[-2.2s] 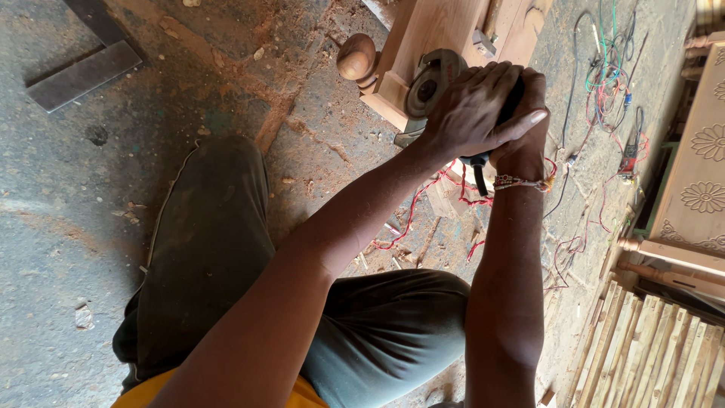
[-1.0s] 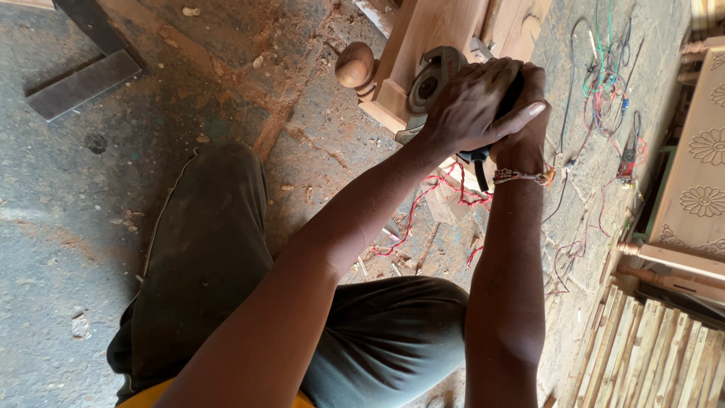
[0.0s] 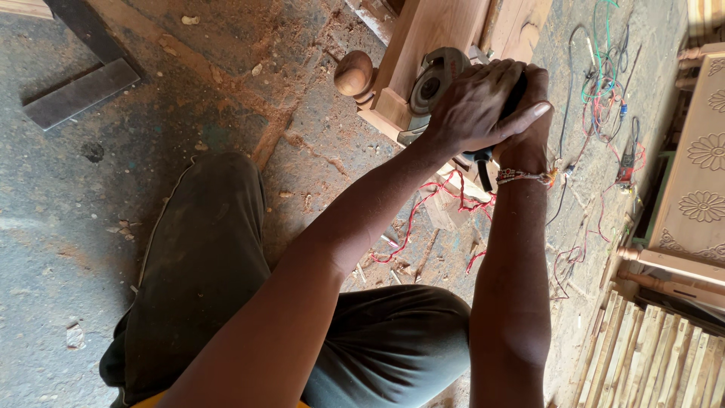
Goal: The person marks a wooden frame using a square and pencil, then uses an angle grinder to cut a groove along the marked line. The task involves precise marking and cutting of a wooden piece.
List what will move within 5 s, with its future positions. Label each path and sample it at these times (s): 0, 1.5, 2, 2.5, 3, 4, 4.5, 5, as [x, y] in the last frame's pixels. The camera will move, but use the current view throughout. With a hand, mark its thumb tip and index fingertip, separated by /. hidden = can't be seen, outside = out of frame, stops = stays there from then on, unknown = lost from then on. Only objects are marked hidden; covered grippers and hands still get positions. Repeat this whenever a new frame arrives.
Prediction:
angle grinder: [438, 90] [442, 82] [443, 80] [445, 77] [446, 73] [424, 125] [433, 97] [440, 81]
left hand: [541, 110]/[515, 63] [544, 101]/[518, 54] [547, 97]/[520, 51] [547, 93]/[521, 47] [550, 88]/[524, 47] [524, 152]/[503, 109] [537, 116]/[512, 76] [544, 97]/[517, 57]
right hand: [539, 66]/[512, 69] [545, 60]/[517, 67] [548, 55]/[521, 66] [548, 52]/[520, 61] [548, 46]/[522, 53] [484, 119]/[491, 108] [497, 89]/[503, 77] [540, 53]/[515, 62]

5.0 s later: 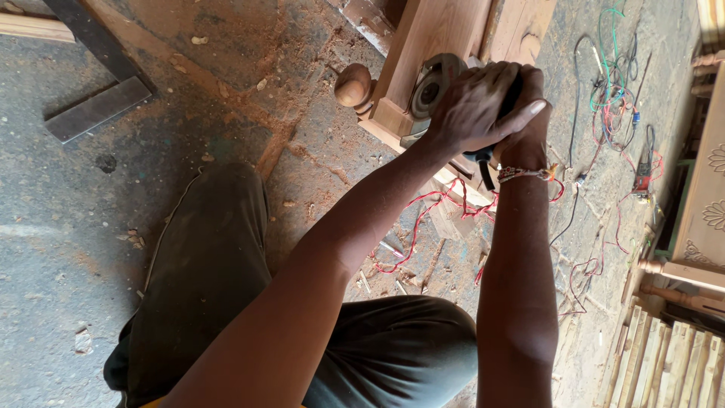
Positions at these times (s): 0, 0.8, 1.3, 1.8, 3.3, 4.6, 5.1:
angle grinder: [438, 94] [444, 81] [444, 85] [424, 132] [440, 84] [433, 98] [441, 80]
left hand: [538, 106]/[511, 69] [542, 88]/[518, 57] [542, 97]/[519, 63] [519, 153]/[498, 114] [540, 93]/[517, 59] [531, 111]/[507, 75] [542, 87]/[518, 50]
right hand: [535, 64]/[511, 74] [538, 50]/[515, 62] [538, 58]/[511, 67] [500, 115]/[488, 114] [536, 56]/[509, 67] [526, 74]/[503, 81] [540, 48]/[513, 57]

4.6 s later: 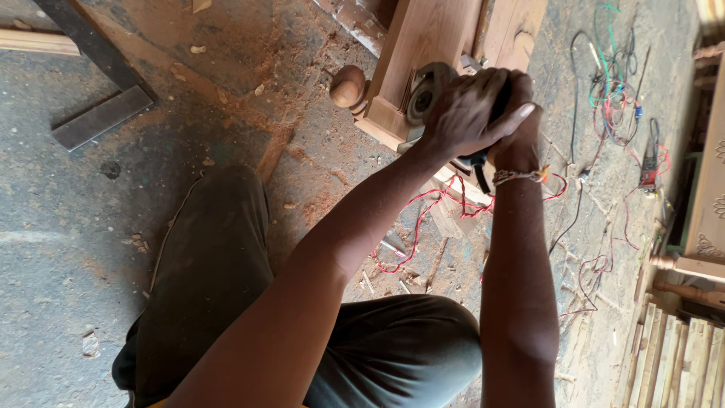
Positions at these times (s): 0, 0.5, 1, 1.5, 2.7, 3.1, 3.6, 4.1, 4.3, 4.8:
angle grinder: [432, 102] [439, 84] [440, 93] [423, 134] [443, 79] [437, 96] [424, 130] [431, 112] [434, 103] [439, 91]
left hand: [526, 109]/[502, 77] [535, 87]/[510, 53] [535, 100]/[512, 67] [512, 145]/[489, 115] [539, 79]/[514, 51] [533, 103]/[508, 73] [517, 143]/[493, 110] [525, 120]/[499, 88] [529, 110]/[504, 77] [533, 95]/[507, 64]
right hand: [521, 75]/[499, 83] [532, 51]/[507, 61] [529, 66]/[504, 71] [490, 117]/[481, 114] [535, 45]/[515, 55] [527, 64]/[506, 71] [506, 110]/[487, 109] [501, 92]/[491, 85] [525, 75]/[500, 79] [531, 61]/[507, 71]

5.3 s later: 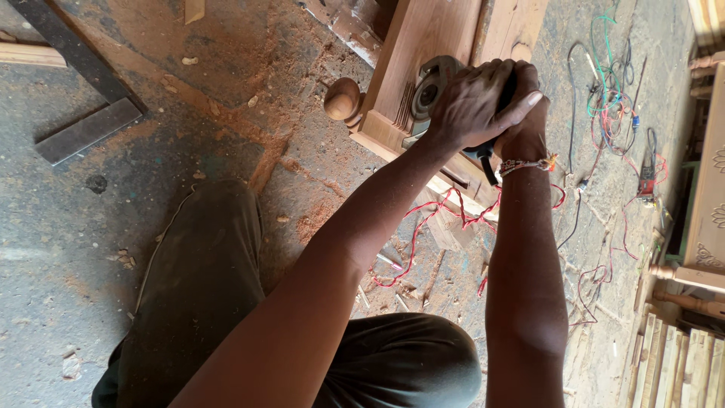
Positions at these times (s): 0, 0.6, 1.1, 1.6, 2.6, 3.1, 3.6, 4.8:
angle grinder: [437, 96] [433, 113] [422, 137] [431, 110] [422, 135] [422, 133] [429, 111] [421, 129]
left hand: [534, 98]/[507, 68] [530, 121]/[504, 89] [517, 152]/[492, 121] [527, 115]/[500, 84] [518, 147]/[491, 114] [515, 144]/[491, 112] [525, 117]/[495, 89] [518, 140]/[491, 109]
right hand: [529, 63]/[505, 74] [518, 85]/[498, 88] [489, 125]/[482, 115] [522, 80]/[499, 85] [489, 118]/[480, 109] [502, 111]/[484, 107] [521, 80]/[500, 91] [501, 108]/[485, 107]

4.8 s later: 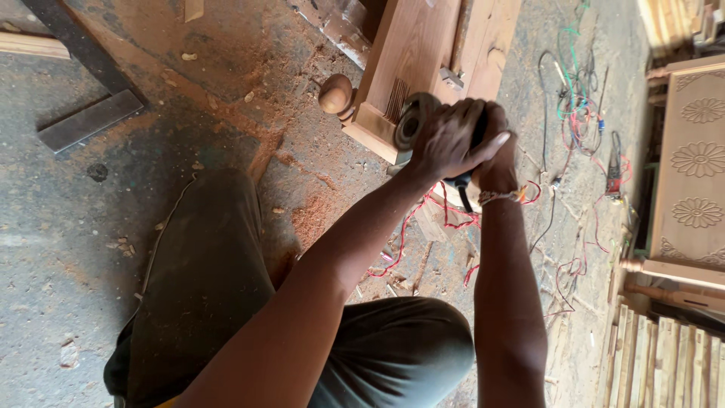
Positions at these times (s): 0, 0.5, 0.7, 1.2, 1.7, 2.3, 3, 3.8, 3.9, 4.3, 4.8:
angle grinder: [417, 127] [419, 126] [421, 121] [427, 107] [429, 98] [422, 118] [422, 116] [429, 98] [430, 98] [427, 106] [417, 127]
left hand: [505, 135]/[481, 108] [505, 135]/[481, 107] [508, 128]/[482, 101] [515, 110]/[487, 88] [516, 100]/[490, 71] [509, 124]/[484, 98] [508, 122]/[484, 96] [517, 100]/[492, 79] [518, 99]/[493, 79] [516, 112]/[488, 88] [505, 135]/[480, 111]
right hand: [488, 109]/[474, 108] [494, 109]/[478, 106] [492, 102]/[479, 98] [484, 92]/[485, 86] [510, 70]/[490, 77] [500, 97]/[482, 101] [504, 90]/[482, 97] [512, 71]/[493, 81] [514, 70]/[494, 79] [500, 85]/[487, 89] [475, 118]/[479, 108]

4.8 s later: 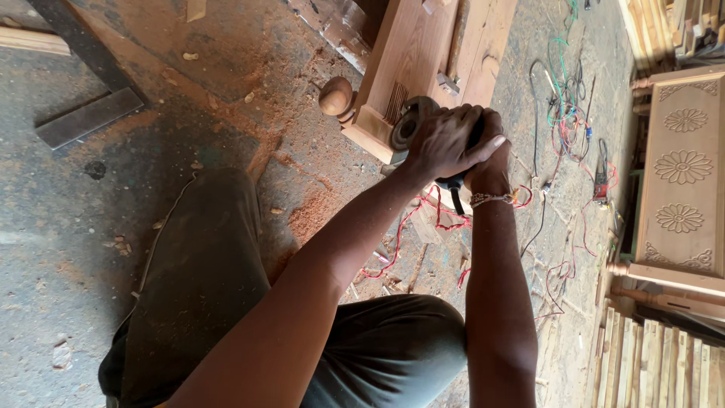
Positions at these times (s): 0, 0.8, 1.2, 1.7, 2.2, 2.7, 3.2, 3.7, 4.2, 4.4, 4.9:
angle grinder: [415, 130] [424, 110] [427, 103] [428, 106] [413, 134] [417, 120] [423, 111] [426, 104] [426, 108] [418, 117] [415, 124]
left hand: [501, 139]/[476, 116] [511, 118]/[483, 94] [514, 110]/[487, 90] [513, 113]/[486, 88] [497, 144]/[474, 120] [503, 130]/[476, 105] [510, 118]/[482, 95] [512, 112]/[484, 89] [512, 116]/[484, 91] [505, 129]/[477, 103] [501, 136]/[475, 112]
right hand: [471, 122]/[475, 112] [500, 93]/[481, 96] [510, 82]/[489, 90] [501, 87]/[484, 91] [480, 119]/[469, 115] [499, 99]/[477, 107] [497, 94]/[482, 97] [509, 83]/[485, 89] [503, 87]/[483, 94] [498, 100]/[477, 104] [492, 109]/[473, 109]

